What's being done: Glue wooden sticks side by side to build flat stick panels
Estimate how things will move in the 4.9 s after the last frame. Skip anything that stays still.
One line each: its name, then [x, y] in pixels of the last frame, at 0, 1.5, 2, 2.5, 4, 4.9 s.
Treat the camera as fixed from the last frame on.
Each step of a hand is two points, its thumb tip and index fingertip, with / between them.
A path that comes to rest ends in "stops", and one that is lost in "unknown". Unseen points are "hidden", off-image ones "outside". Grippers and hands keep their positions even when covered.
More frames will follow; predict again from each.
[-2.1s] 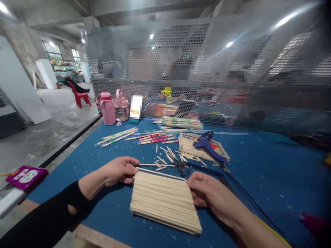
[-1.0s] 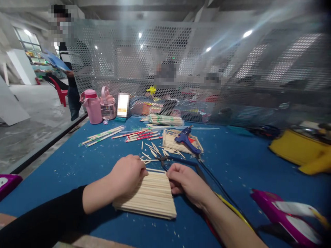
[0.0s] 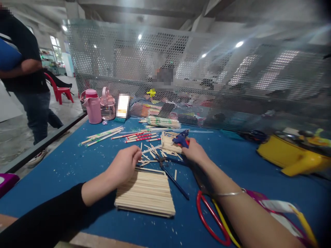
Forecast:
blue hot glue gun: [183, 141] [195, 169] [195, 169] [195, 169] [140, 157] [184, 147]
thin wooden stick: [149, 149] [125, 157] [125, 157] [126, 157] [120, 138] [125, 144]
left hand: [139, 152]/[139, 160] [129, 162]/[125, 172] unknown
right hand: [181, 146]/[186, 140] [199, 174]/[198, 185] unknown

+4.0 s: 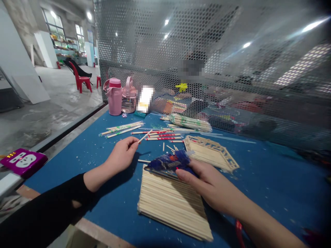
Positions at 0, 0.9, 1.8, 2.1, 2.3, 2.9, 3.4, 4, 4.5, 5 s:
wooden stick panel frame: [172, 203] [172, 203] [172, 203] [172, 203] [172, 203] [172, 203] [170, 202] [174, 190] [172, 204] [176, 203]
blue hot glue gun: [171, 164] [219, 158] [219, 155] stops
thin wooden stick: [144, 136] [150, 144] [181, 181] [181, 181] [181, 181] [180, 181] [169, 175] hidden hidden hidden
left hand: [138, 143]/[141, 146] [144, 149]/[146, 151] [167, 175]/[172, 184] [168, 175]/[171, 186] [171, 177]/[174, 187] [166, 177]/[168, 189] [150, 165]/[145, 159] [148, 180]/[137, 149] [144, 195]/[138, 183] [134, 184]/[139, 185]
right hand: [174, 167]/[165, 164] [231, 165]/[222, 155] [247, 188]/[243, 165] unknown

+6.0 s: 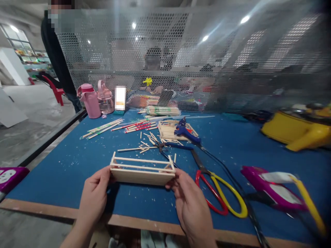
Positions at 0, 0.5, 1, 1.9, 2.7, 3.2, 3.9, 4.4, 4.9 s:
thin wooden stick: [137, 149] [137, 149] [137, 149] [137, 149] [137, 149] [137, 149] [140, 147] [162, 138] [186, 113]
left hand: [110, 167]/[118, 167] [111, 167]/[118, 166] [112, 162]/[121, 164] [124, 154]/[117, 166] [125, 150]/[120, 161] [125, 149]/[121, 160] [117, 145]/[119, 149] [126, 140]/[128, 144] [152, 134]/[152, 131]
right hand: [180, 173]/[165, 169] [174, 172]/[165, 173] [175, 168]/[164, 171] [164, 157]/[168, 172] [160, 154]/[166, 168] [163, 156]/[169, 168] [166, 141]/[169, 153] [163, 144]/[160, 134] [166, 123]/[159, 135]

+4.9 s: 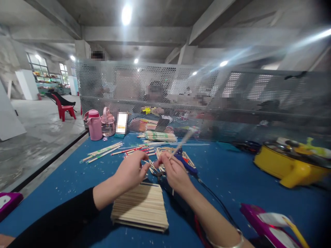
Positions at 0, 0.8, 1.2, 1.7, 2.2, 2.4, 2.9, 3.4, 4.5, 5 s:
thin wooden stick: [178, 147] [143, 166] [139, 170] [143, 181] [138, 181] [139, 181] [141, 182] [140, 182] [140, 183] [144, 181]
left hand: [149, 166]/[149, 162] [122, 159]/[128, 158] [120, 157]/[124, 159] [118, 176]/[120, 177] [120, 177]/[120, 174] [122, 177]/[121, 174] [122, 177]/[120, 175] [119, 178]/[120, 174] [120, 170]/[119, 167] [161, 182]/[159, 187]
right hand: [162, 156]/[155, 166] [160, 172]/[157, 156] [157, 175]/[154, 181] [162, 185]/[158, 185] [159, 186]/[155, 189] [160, 184]/[157, 188] [162, 186]/[162, 194] [160, 186]/[160, 193] [163, 186]/[162, 193] [167, 181]/[162, 184]

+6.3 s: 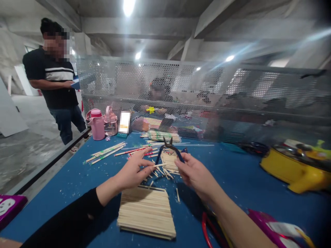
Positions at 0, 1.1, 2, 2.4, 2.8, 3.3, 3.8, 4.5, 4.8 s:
blue-handled cutting pliers: [169, 152] [179, 162] [164, 166] [163, 168] [163, 169] [163, 166] [169, 177] [170, 182] [170, 182]
thin wooden stick: [156, 166] [168, 174] [153, 151] [152, 157] [152, 159] [152, 157] [149, 156] [137, 178] [153, 170]
left hand: [155, 167]/[158, 169] [167, 175]/[169, 184] [152, 153]/[154, 160] [155, 159]/[153, 170] [155, 161]/[153, 172] [153, 159]/[152, 171] [147, 159]/[153, 163] [150, 181]/[158, 174] [120, 162]/[123, 162]
right hand: [173, 157]/[175, 160] [176, 191]/[159, 156] [175, 185]/[161, 158] [175, 186]/[159, 158] [171, 183]/[158, 161] [171, 177]/[162, 157] [175, 185]/[169, 175] [157, 178]/[160, 192] [172, 179]/[169, 185]

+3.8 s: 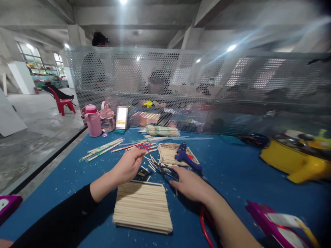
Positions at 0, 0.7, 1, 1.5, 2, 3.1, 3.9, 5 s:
thin wooden stick: [145, 152] [132, 174] [149, 165] [144, 177] [142, 169] [157, 200] [142, 182] [139, 181]
left hand: [142, 155]/[149, 158] [145, 176]/[153, 169] [115, 158]/[119, 158] [121, 169]/[126, 164] [125, 172]/[128, 173] [135, 191]/[136, 195] [123, 169]/[127, 168] [125, 176]/[123, 179]
right hand: [172, 179]/[167, 170] [153, 173]/[156, 187] [169, 174]/[166, 179] [166, 179]/[163, 182] [181, 179]/[177, 164] [224, 161]/[225, 159] [162, 184]/[156, 185] [158, 183]/[152, 186]

